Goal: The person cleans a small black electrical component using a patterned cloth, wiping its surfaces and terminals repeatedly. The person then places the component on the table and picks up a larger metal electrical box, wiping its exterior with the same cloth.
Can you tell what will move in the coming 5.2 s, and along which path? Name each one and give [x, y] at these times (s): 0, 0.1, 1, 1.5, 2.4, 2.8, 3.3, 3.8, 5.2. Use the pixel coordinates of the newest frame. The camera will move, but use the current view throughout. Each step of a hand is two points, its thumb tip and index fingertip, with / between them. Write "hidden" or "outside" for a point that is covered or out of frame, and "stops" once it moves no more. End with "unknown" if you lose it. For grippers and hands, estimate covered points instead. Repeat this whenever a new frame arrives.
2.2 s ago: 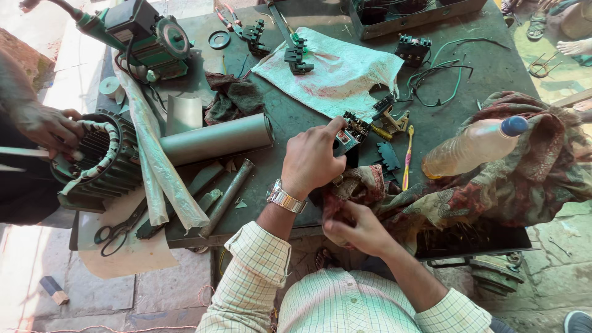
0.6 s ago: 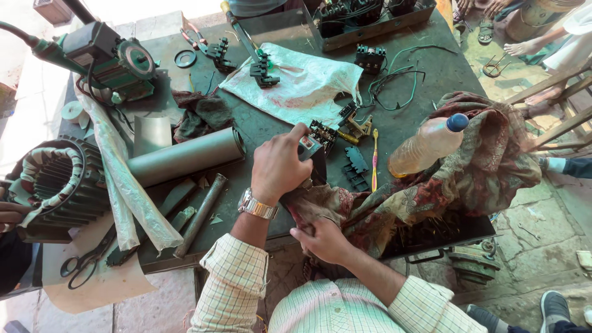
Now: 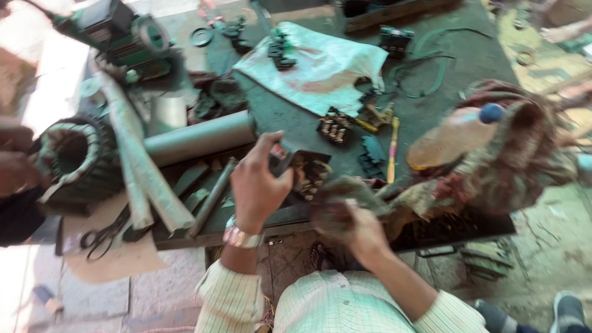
black metal electrical box: [302, 170] [300, 178] [289, 184] [285, 187] [278, 193] [278, 191] [281, 189] [263, 189] [269, 190]
large red and olive patterned cloth: [458, 185] [459, 193] [450, 196] [448, 186] [446, 191] [444, 192] [446, 188] [454, 186] [452, 194]
left hand: [286, 167]/[278, 134] [285, 177]/[279, 144] [272, 198]/[265, 163] [271, 204]/[263, 168] [257, 202]/[251, 169] [256, 202]/[249, 170] [262, 202]/[253, 170] [235, 194]/[225, 167] [242, 196]/[234, 167]
right hand: [352, 203]/[338, 205] [334, 202]/[319, 199] [314, 202]/[301, 206] [324, 220]/[320, 202] [319, 210]/[310, 191] [337, 197]/[319, 192] [331, 188]/[313, 179] [364, 193]/[342, 187] [347, 222]/[340, 216]

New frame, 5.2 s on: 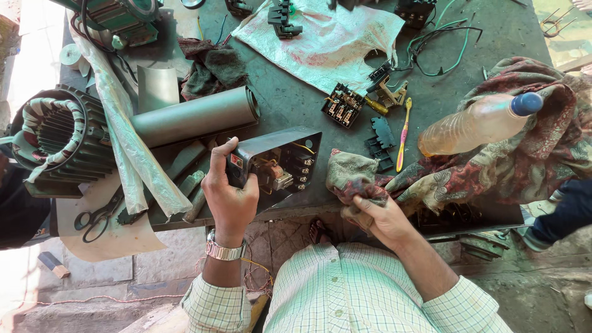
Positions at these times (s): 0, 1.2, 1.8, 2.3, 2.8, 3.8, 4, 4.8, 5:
black metal electrical box: [276, 166] [285, 165] [292, 167] [297, 165] [306, 160] [307, 159] [310, 159] [307, 156] [304, 158]
large red and olive patterned cloth: [481, 174] [470, 167] [475, 168] [472, 171] [475, 162] [481, 158] [481, 158] [473, 161] [474, 161]
left hand: [247, 172]/[236, 140] [268, 183]/[253, 149] [272, 183]/[259, 147] [280, 177]/[268, 142] [290, 172]/[279, 134] [291, 168]/[281, 130] [293, 167]/[282, 130] [290, 169]/[280, 129] [290, 169]/[278, 127]
right hand: [360, 198]/[352, 191] [337, 161]/[325, 151] [356, 170]/[338, 162] [359, 172]/[338, 165] [341, 162]/[319, 157] [349, 165]/[327, 161] [337, 168]/[324, 163] [328, 174]/[314, 170] [346, 182]/[329, 171]

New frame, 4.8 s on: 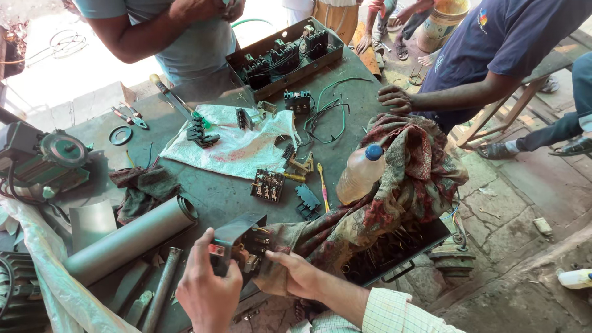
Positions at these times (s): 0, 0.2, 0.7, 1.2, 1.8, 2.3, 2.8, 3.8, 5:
black metal electrical box: [240, 246] [239, 249] [238, 250] [233, 254] [229, 255] [212, 248] [217, 255] [224, 245] [220, 247]
left hand: [229, 263]/[209, 231] [229, 263]/[208, 230] [227, 262]/[206, 231] [224, 260]/[204, 234] [221, 261]/[200, 233] [189, 250]/[168, 231] [191, 266]/[173, 243] [206, 259]/[188, 233] [189, 254]/[166, 223]
right hand: [272, 255]/[260, 255] [288, 257]/[273, 252] [282, 255]/[266, 250] [278, 258]/[264, 260] [285, 251]/[270, 257] [327, 219]/[310, 215] [263, 288]/[267, 284] [264, 283]/[262, 283] [282, 252]/[277, 249]

